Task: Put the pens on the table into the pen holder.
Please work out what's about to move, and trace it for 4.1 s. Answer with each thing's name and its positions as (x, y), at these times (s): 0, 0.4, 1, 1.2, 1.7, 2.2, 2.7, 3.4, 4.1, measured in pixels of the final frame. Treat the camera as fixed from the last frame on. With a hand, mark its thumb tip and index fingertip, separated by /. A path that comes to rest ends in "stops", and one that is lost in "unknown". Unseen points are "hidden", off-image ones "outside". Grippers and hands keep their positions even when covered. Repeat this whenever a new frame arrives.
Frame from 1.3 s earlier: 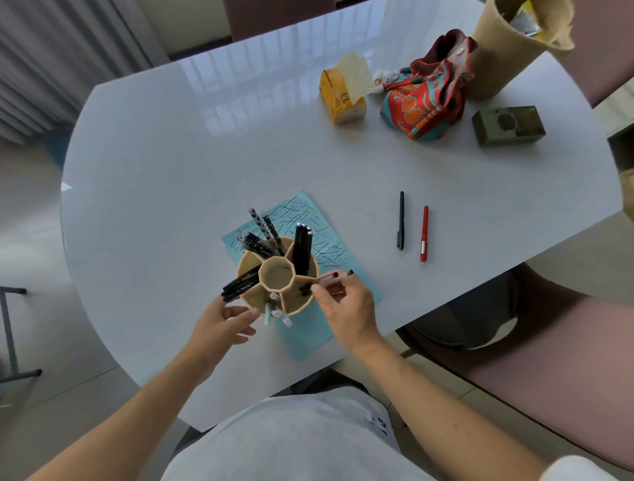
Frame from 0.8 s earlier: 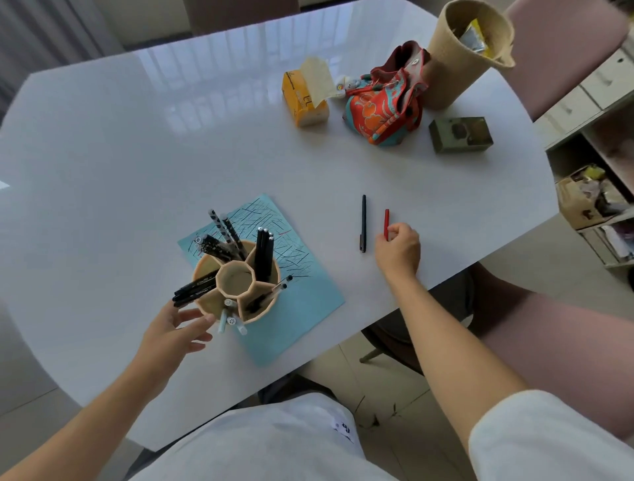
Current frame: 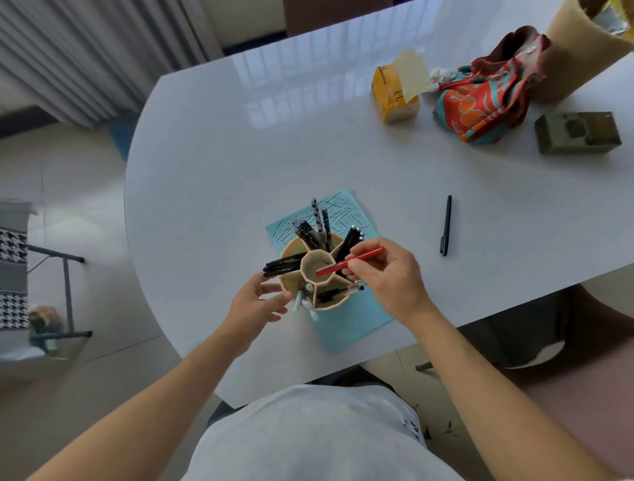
red pen: (351, 262) (325, 271) stops
black capped pen: (447, 226) (447, 226) (434, 223) (414, 244) (406, 260) (403, 266) (397, 235) (345, 205) (336, 229)
left hand: (290, 295)/(281, 276) (285, 291)/(281, 276) (277, 272)/(284, 265) (281, 269)/(285, 264) (283, 272)/(288, 271) (281, 275)/(286, 273) (271, 295)/(275, 280) (286, 283)/(284, 271) (283, 279)/(283, 266)
right hand: (354, 263)/(354, 255) (382, 247)/(378, 251) (434, 232)/(438, 235) (415, 260)/(416, 250) (395, 273)/(393, 265) (390, 268)/(393, 270) (387, 237)/(392, 235) (345, 207)/(344, 203) (334, 226)/(332, 226)

